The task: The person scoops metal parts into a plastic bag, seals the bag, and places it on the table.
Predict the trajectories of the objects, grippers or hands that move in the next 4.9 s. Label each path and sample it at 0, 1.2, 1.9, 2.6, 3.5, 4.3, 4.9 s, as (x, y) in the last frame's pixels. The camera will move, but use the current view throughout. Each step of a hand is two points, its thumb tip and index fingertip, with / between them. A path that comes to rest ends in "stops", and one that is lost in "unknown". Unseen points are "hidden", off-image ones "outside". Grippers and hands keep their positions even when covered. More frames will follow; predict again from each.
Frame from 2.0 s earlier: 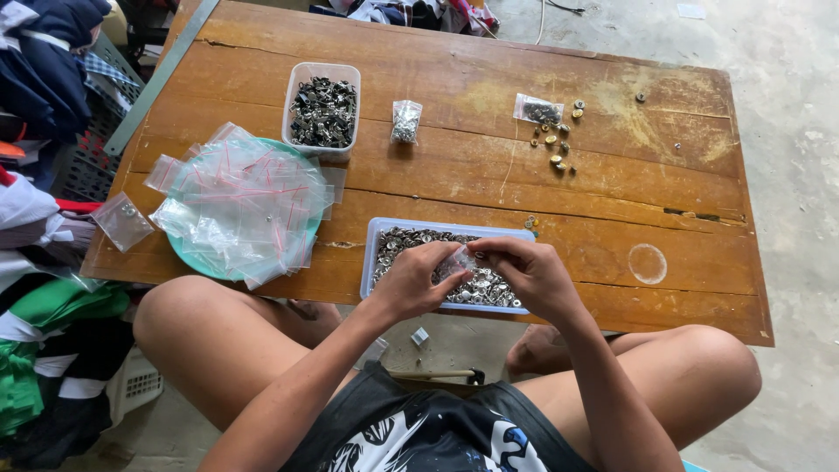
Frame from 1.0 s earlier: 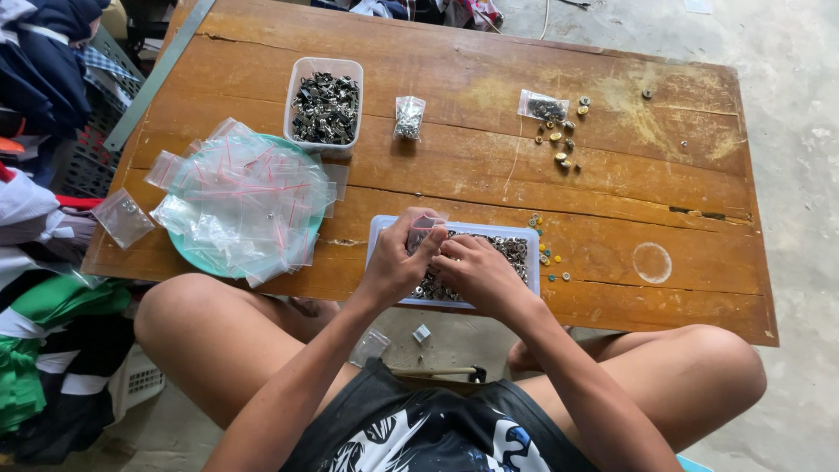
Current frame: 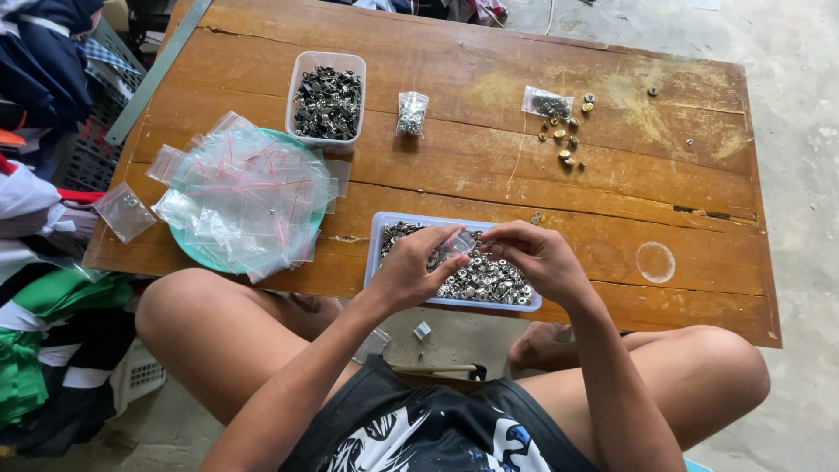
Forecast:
small clear zip bag filled with metal parts: (452, 249) (442, 243) (441, 243) (421, 236) (451, 245) (458, 257) (459, 246)
left hand: (467, 259)/(467, 228) (466, 248)/(466, 231) (462, 247)/(464, 226) (443, 240)/(446, 209) (466, 269)/(457, 246) (470, 273)/(468, 254) (468, 271)/(469, 234)
right hand: (492, 250)/(483, 236) (474, 262)/(480, 234) (485, 262)/(474, 253) (450, 279)/(453, 276) (493, 266)/(484, 256) (492, 255)/(484, 243) (495, 265)/(485, 254)

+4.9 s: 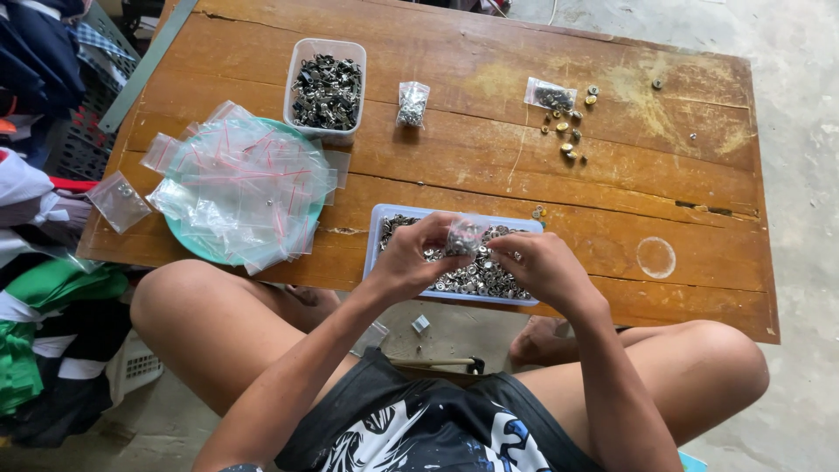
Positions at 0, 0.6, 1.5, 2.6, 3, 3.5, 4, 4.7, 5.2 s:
left hand: (470, 263)/(472, 225) (470, 245)/(460, 233) (475, 265)/(470, 242) (471, 253)/(461, 228) (474, 241)/(456, 237) (480, 270)/(478, 250) (478, 257)/(480, 235) (474, 256)/(468, 237) (477, 271)/(475, 241)
right hand: (497, 257)/(487, 246) (481, 256)/(469, 252) (495, 248)/(483, 232) (479, 262)/(468, 254) (488, 246)/(481, 236) (485, 235)/(471, 230) (479, 265)/(478, 249) (492, 251)/(479, 241) (496, 235)/(487, 228)

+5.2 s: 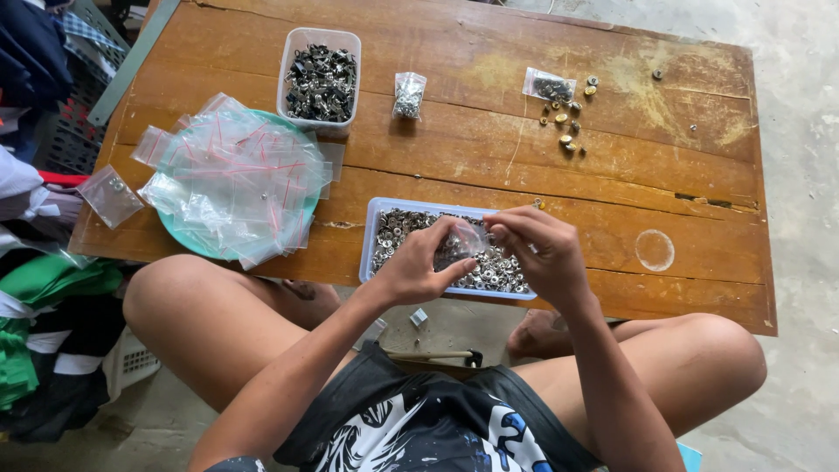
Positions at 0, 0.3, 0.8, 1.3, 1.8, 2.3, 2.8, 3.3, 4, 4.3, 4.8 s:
left hand: (475, 265)/(473, 235) (468, 261)/(477, 232) (477, 251)/(466, 223) (471, 252)/(462, 230) (475, 264)/(472, 236) (476, 264)/(477, 236) (474, 259)/(469, 226) (478, 257)/(470, 228) (481, 275)/(481, 249) (477, 267)/(477, 240) (474, 247)/(469, 234)
right hand: (495, 228)/(485, 222) (514, 218)/(504, 212) (479, 258)/(470, 249) (497, 242)/(483, 226) (488, 244)/(473, 225) (511, 231)/(497, 218) (481, 258)/(473, 256) (492, 248)/(480, 237) (502, 240)/(487, 229) (514, 233)/(501, 219) (475, 261)/(466, 256)

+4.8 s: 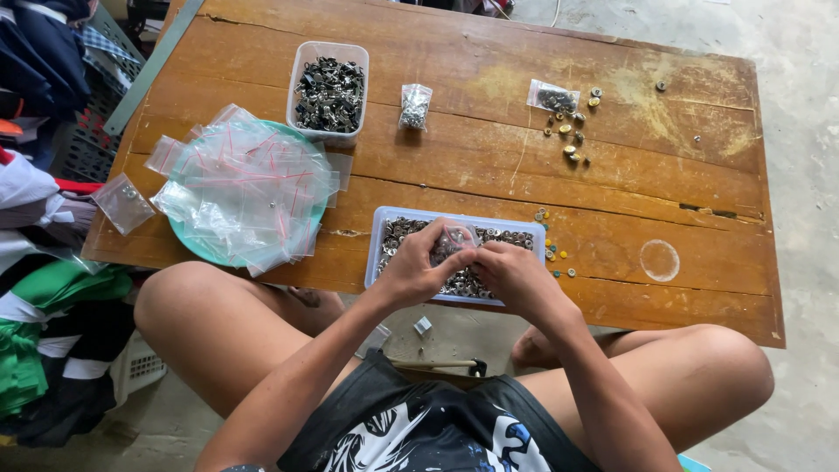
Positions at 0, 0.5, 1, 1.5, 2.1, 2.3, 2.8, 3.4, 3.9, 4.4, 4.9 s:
small clear zip bag filled with metal parts: (452, 244) (462, 248) (473, 248) (464, 242) (451, 246) (460, 253) (463, 258) (455, 245) (463, 250) (470, 251) (470, 255)
left hand: (477, 253)/(473, 241) (481, 263)/(475, 245) (480, 274)/(483, 242) (478, 263)/(477, 237) (476, 256)/(470, 244) (481, 266)/(474, 249) (484, 276)/(479, 254) (478, 263)/(475, 243) (482, 266)/(483, 236) (480, 262)/(487, 244) (481, 284)/(487, 250)
right hand: (479, 268)/(470, 263) (495, 247)/(486, 233) (507, 236)/(497, 216) (478, 271)/(475, 266) (491, 261)/(480, 253) (494, 251)/(493, 238) (488, 254)/(482, 237) (502, 259)/(484, 252) (487, 252)/(483, 242) (489, 245)/(487, 237) (482, 242)/(482, 237)

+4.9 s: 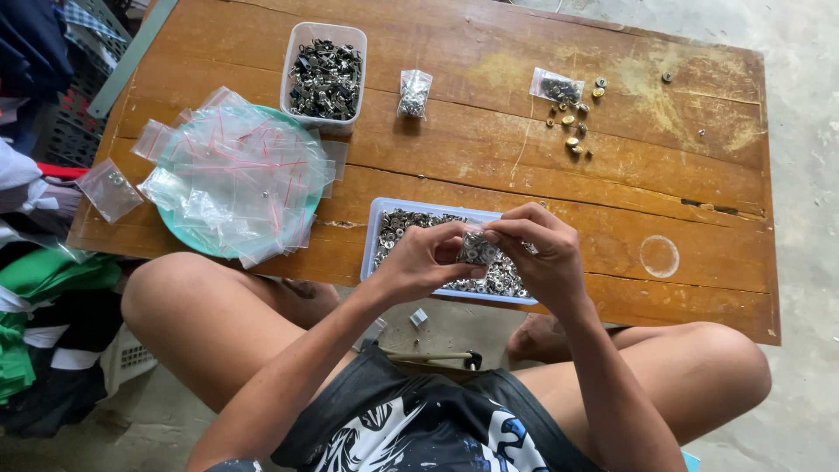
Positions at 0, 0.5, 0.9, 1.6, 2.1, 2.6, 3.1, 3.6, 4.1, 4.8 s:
small clear zip bag filled with metal parts: (477, 246) (460, 210) (456, 120) (449, 99) (448, 101) (448, 106) (437, 112) stops
small clear zip bag with red seal line: hidden hidden hidden hidden hidden hidden hidden hidden (245, 179) (425, 248)
left hand: (483, 276)/(489, 241) (466, 271)/(462, 224) (461, 270)/(469, 252) (474, 277)/(473, 275) (477, 281)/(471, 283) (483, 287)/(469, 292) (474, 284)/(467, 283) (311, 205)/(310, 189) (269, 189)/(245, 172) (430, 257)/(443, 214)
right hand: (485, 232)/(485, 228) (483, 205)/(481, 201) (469, 110)/(469, 109) (461, 95)/(460, 103) (462, 99)/(468, 106) (476, 101)/(463, 109) (487, 97)/(481, 89) (513, 219)/(492, 209) (493, 250)/(480, 237) (481, 273)/(462, 258)

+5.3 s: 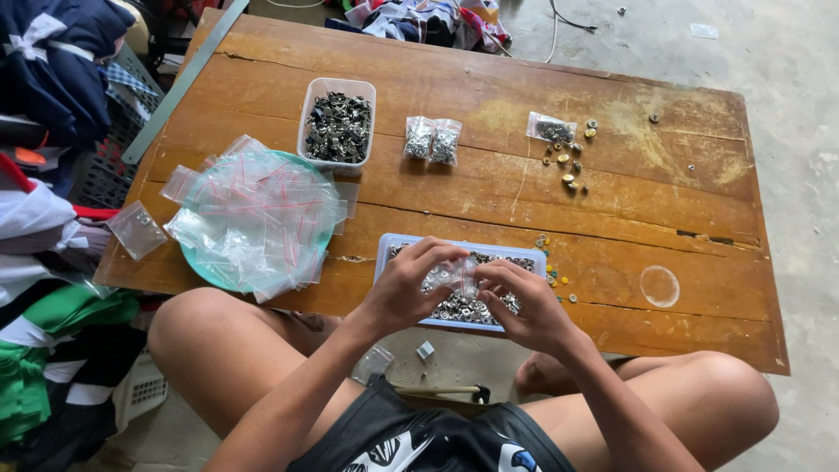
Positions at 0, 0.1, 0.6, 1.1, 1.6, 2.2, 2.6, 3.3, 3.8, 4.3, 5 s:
small clear zip bag with red seal line: (452, 275) (452, 277) (460, 289) (463, 298) (447, 266) (448, 273) (450, 273) (455, 271) (439, 253) (427, 239) (438, 252)
left hand: (457, 285)/(469, 253) (457, 286)/(472, 255) (474, 308)/(481, 266) (476, 300)/(490, 275) (462, 278)/(466, 248) (462, 284)/(466, 254) (463, 285)/(470, 255) (466, 284)/(466, 250) (459, 265)/(457, 235) (442, 252)/(439, 215) (454, 266)/(453, 233)
right hand: (484, 295)/(465, 271) (479, 300)/(459, 281) (482, 314)/(454, 290) (468, 313)/(479, 313) (498, 278)/(481, 248) (480, 291)/(474, 279) (492, 282)/(488, 273) (494, 271)/(479, 251) (489, 268)/(480, 253) (407, 304)/(405, 294) (495, 293)/(483, 271)

